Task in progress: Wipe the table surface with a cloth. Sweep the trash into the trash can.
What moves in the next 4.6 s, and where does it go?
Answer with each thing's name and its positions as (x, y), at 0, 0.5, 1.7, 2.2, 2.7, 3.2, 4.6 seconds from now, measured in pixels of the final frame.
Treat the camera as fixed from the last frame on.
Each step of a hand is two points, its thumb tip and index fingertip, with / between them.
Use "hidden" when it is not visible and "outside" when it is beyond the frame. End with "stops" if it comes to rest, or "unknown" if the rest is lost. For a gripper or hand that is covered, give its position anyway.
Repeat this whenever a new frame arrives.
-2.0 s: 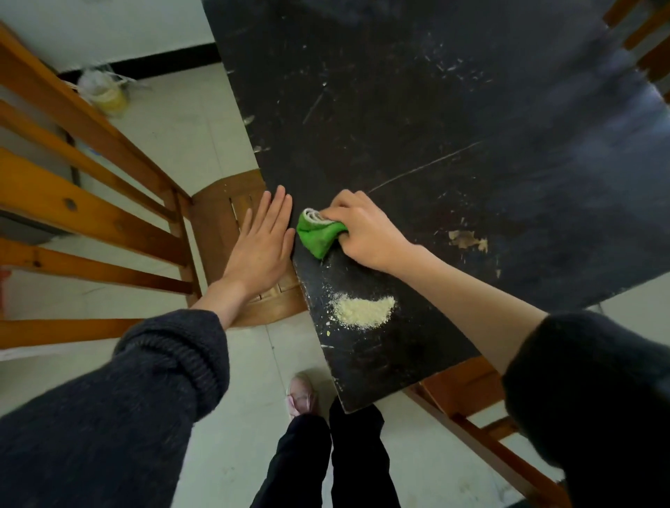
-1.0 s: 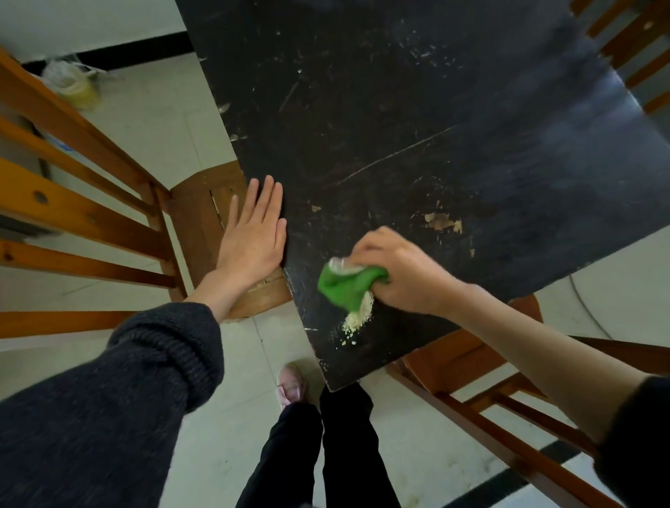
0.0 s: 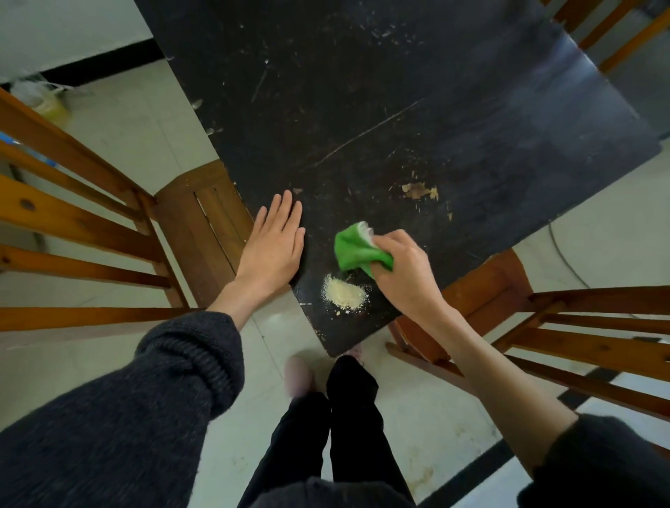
green cloth: (358, 248) (405, 233) (19, 466) outside outside outside outside
left hand: (302, 226)/(296, 197) (295, 242)/(309, 204) outside outside outside outside outside
right hand: (372, 260)/(364, 240) (410, 244)/(415, 221) (36, 474)/(32, 453) outside outside outside outside

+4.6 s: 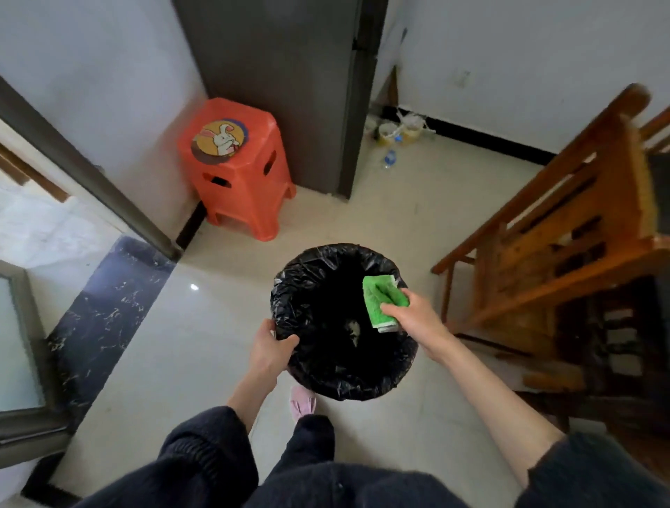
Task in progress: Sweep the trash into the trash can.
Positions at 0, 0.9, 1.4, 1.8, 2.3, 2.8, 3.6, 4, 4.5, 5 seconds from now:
green cloth: (383, 302) outside outside outside outside (644, 357) (657, 393) (644, 398) (503, 402) (338, 308)
trash can with black liner: (343, 322) (569, 403) (573, 371) (579, 370) (579, 372) (576, 371) (571, 370) (577, 378) (496, 391) (301, 326)
left hand: (293, 338)/(286, 329) (555, 415)/(543, 399) (584, 384)/(558, 362) (603, 380)/(581, 360) (600, 384)/(583, 368) (593, 383)/(575, 366) (590, 386)/(570, 367) (587, 399)/(567, 381) (468, 425)/(455, 414) (283, 368)/(271, 364)
right hand: (378, 305)/(382, 295) outside outside outside outside outside outside outside (521, 407)/(517, 402) (339, 310)/(344, 310)

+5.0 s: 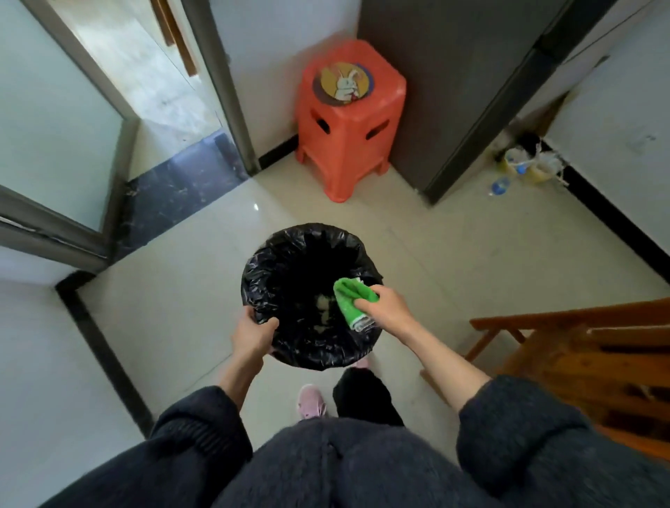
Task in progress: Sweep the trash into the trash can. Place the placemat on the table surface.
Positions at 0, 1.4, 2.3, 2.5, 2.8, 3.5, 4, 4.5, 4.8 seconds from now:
green cloth: (355, 301) (318, 164) (390, 92) (391, 98) (388, 83) stops
trash can with black liner: (312, 295) (274, 178) (272, 185) stops
yellow rabbit placemat: (344, 82) (344, 82) (344, 82) (343, 89) (343, 90) (337, 95) (343, 69) (354, 35) (366, 79)
brown bear placemat: (320, 92) (320, 92) (320, 90) (317, 90) (317, 91) (312, 92) (313, 68) (312, 26) (323, 60)
blue dog placemat: (371, 79) (371, 79) (370, 78) (369, 87) (369, 87) (351, 85) (375, 76) (390, 113) (402, 141)
left hand: (273, 322)/(266, 312) (270, 171)/(272, 177) (321, 90)/(315, 93) (332, 89)/(318, 94) (327, 86)/(315, 94) (323, 88)/(315, 95) (322, 48)/(329, 64) outside/(346, 9) (350, 15)/(364, 47)
right hand: (354, 303)/(359, 306) (314, 148)/(314, 148) (388, 74)/(390, 79) (392, 81)/(393, 85) (394, 54)/(395, 51) (345, 77)/(355, 82) (358, 54)/(353, 54) (373, 6)/(369, 16) (390, 47)/(411, 53)

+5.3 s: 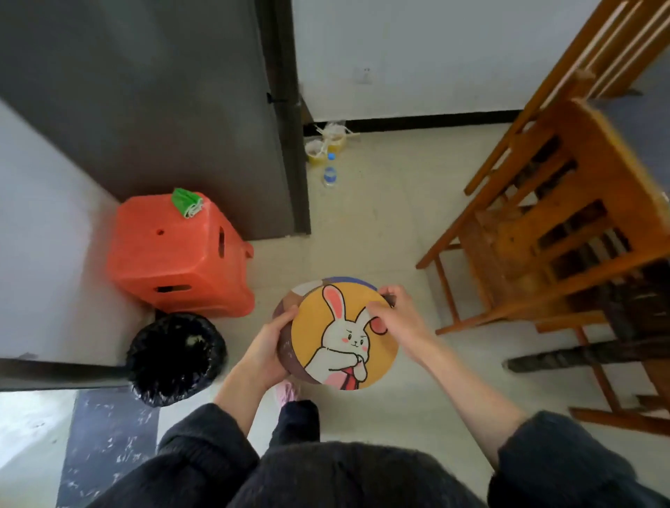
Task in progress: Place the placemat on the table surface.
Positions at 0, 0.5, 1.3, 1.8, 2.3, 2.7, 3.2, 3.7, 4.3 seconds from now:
yellow rabbit placemat: (344, 335) (534, 426) outside outside (666, 201) stops
brown bear placemat: (287, 340) (452, 397) (590, 283) (570, 242) (613, 254) (655, 281) outside outside outside
blue dog placemat: (351, 280) (542, 364) (645, 244) (624, 216) outside outside outside outside outside
left hand: (303, 308)/(318, 311) (509, 384)/(502, 383) (646, 259)/(617, 262) (621, 219)/(600, 221) (661, 227)/(647, 223) outside outside outside outside
right hand: (366, 305)/(373, 293) (580, 407)/(588, 415) outside outside outside outside outside outside outside

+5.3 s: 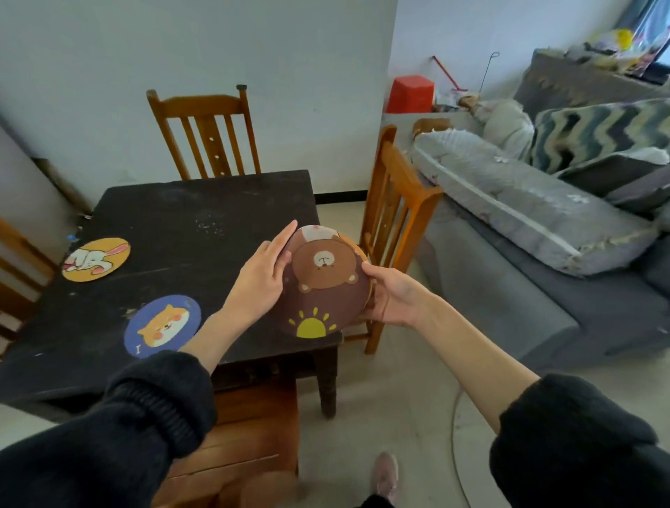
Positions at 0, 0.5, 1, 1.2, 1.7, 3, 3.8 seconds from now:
brown bear placemat: (319, 282) (365, 207) (325, 208) (306, 232) (295, 243) stops
orange cat placemat: (361, 255) (413, 215) (369, 168) (352, 174) (333, 172) (297, 120) (254, 166)
left hand: (287, 249)/(292, 217) (331, 188)/(330, 185) (295, 217)/(296, 210) (288, 245)/(276, 246) (285, 253)/(273, 263) (289, 124)/(289, 121) (266, 170)/(260, 171)
right hand: (359, 267)/(343, 276) (406, 186)/(392, 199) (370, 145)/(369, 154) (353, 152)/(349, 160) (331, 159)/(334, 162) (301, 89)/(300, 94) (240, 139)/(240, 147)

